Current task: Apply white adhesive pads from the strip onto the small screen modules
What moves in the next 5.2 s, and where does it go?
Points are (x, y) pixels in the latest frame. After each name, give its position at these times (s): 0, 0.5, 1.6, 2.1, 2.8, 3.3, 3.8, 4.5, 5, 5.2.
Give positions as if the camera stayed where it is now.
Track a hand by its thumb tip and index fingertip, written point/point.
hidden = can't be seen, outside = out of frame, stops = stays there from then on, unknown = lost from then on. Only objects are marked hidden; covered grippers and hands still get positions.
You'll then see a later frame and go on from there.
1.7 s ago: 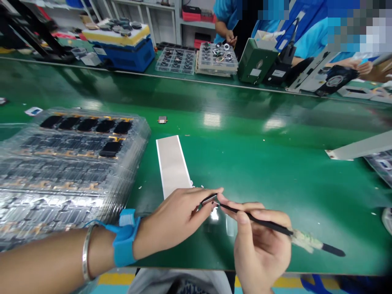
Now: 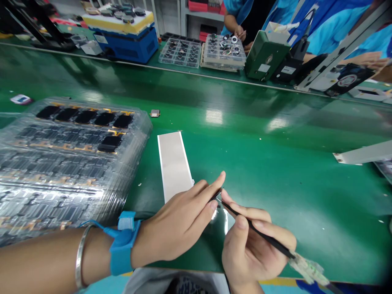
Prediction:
black tweezers with taped handle: (279, 246) (275, 247) (275, 187) (278, 191) (284, 188) (211, 229) (205, 224) (225, 189) stops
small screen module: (216, 194) (215, 194) (202, 118) (186, 119) stops
small screen module: (110, 143) (110, 143) (110, 143) (122, 143) (143, 144) (184, 195) (184, 196) stops
left hand: (215, 201)/(226, 175) (214, 202)/(225, 174) (209, 119)/(207, 114) (128, 131)/(115, 137) (143, 145)/(142, 149) (197, 197)/(194, 199) (194, 195)/(196, 201) (192, 196)/(190, 200) stops
right hand: (239, 215)/(259, 226) (237, 216)/(252, 227) (245, 177)/(250, 176) (247, 182)/(251, 181) (250, 183)/(247, 180) (205, 200)/(200, 198) (204, 199)/(194, 195) (213, 186)/(213, 188) (198, 194)/(197, 202) (198, 194)/(197, 201)

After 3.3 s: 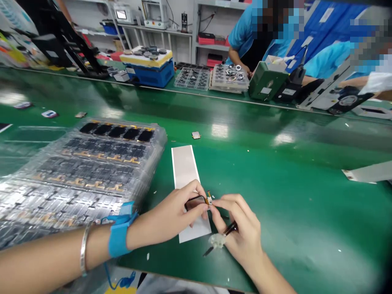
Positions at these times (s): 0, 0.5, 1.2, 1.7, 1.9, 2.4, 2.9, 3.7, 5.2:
black tweezers with taped handle: (223, 236) (217, 232) (234, 200) (233, 199) (233, 199) (232, 207) (234, 213) (249, 194) (259, 215)
left hand: (209, 205)/(207, 206) (206, 203)/(207, 209) (204, 204)/(202, 209) (207, 205)/(204, 209) (206, 204)/(202, 208) (206, 201)/(203, 209) (206, 199)/(204, 209) (203, 198)/(200, 205) (207, 192)/(204, 200)
right hand: (216, 208)/(212, 205) (215, 207)/(206, 203) (222, 197)/(222, 199) (210, 203)/(208, 211) (210, 202)/(208, 210) (206, 202)/(207, 212) (208, 205)/(207, 213) (243, 191)/(229, 202) (236, 205)/(243, 205)

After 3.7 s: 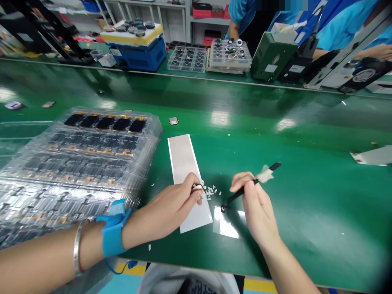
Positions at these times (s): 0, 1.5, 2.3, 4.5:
black tweezers with taped handle: (252, 183) (263, 206) (262, 219) (294, 208)
left hand: (202, 189)/(199, 196) (205, 184)/(203, 192) (203, 185)/(205, 192) (213, 194)/(202, 200)
right hand: (245, 180)/(230, 192) (238, 195)/(246, 195) (234, 202)/(245, 205) (270, 198)/(278, 197)

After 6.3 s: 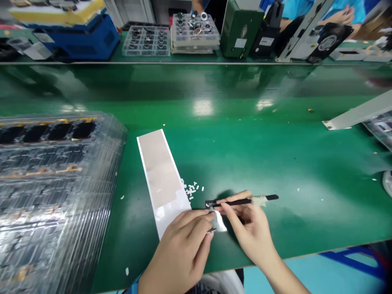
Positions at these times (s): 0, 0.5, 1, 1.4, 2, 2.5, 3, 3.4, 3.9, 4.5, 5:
black tweezers with taped handle: (245, 201) (277, 231) (289, 230) (263, 239) (257, 228) (256, 229) (258, 235) (258, 236) (257, 230) (257, 233) (257, 237)
small screen module: (211, 224) (193, 226) (192, 205) (187, 206) (188, 203) stops
left hand: (207, 232)/(218, 230) (204, 220)/(210, 221) (201, 208)/(207, 206) (192, 205)/(200, 180) (192, 206)/(197, 177) (190, 207)/(197, 177) (191, 205)/(197, 176) (190, 207)/(197, 176) stops
right hand: (222, 205)/(221, 206) (242, 223)/(254, 226) (238, 214)/(252, 221) (217, 223)/(226, 232) (218, 215)/(226, 221) (216, 214)/(224, 221) (216, 217)/(225, 224) (216, 218)/(224, 226) (217, 216)/(225, 221) (215, 217)/(222, 224) (216, 217)/(222, 227)

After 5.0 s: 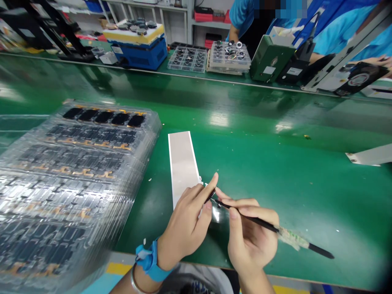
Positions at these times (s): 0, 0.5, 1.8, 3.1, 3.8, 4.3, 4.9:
black tweezers with taped handle: (272, 228) (275, 230) (271, 229) (273, 234) (272, 230) (231, 214) (244, 118)
small screen module: (210, 195) (210, 197) (210, 196) (208, 197) (208, 200) (201, 216) (237, 121)
left hand: (209, 201)/(218, 175) (209, 200)/(220, 176) (208, 200)/(220, 177) (210, 201)/(219, 174) (210, 201)/(221, 177) (204, 206)/(206, 173) (84, 135)/(93, 125)
right hand: (234, 209)/(243, 213) (235, 210)/(244, 214) (234, 211)/(243, 215) (235, 213)/(243, 217) (234, 211)/(241, 215) (213, 198)/(216, 203) (239, 119)/(244, 121)

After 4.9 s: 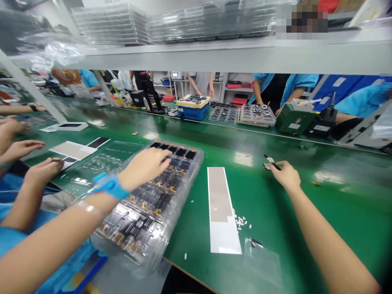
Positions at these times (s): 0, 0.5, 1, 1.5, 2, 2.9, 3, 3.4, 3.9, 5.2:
black tweezers with taped handle: (274, 164) (289, 200) (264, 257) (247, 252) (247, 241) (254, 223) (254, 223) (256, 229) (255, 233) (253, 212)
small screen module: (164, 147) (164, 146) (230, 270) (228, 231) (229, 236) (229, 232) (229, 232) (230, 232) (229, 232) (229, 241)
left hand: (171, 161)/(173, 155) (174, 145)/(172, 141) (239, 270)/(240, 279) (236, 230)/(237, 237) (236, 233)/(237, 240) (233, 230)/(231, 234) (232, 230)/(230, 234) (230, 228)/(230, 234) (231, 228)/(231, 234) (228, 242)/(234, 242)
right hand: (270, 165)/(274, 166) (279, 200)/(272, 205) (251, 257)/(250, 244) (244, 235)/(239, 229) (251, 233)/(244, 232) (239, 227)/(238, 238) (239, 226)/(237, 238) (238, 227)/(238, 238) (238, 230)/(239, 241) (239, 210)/(240, 213)

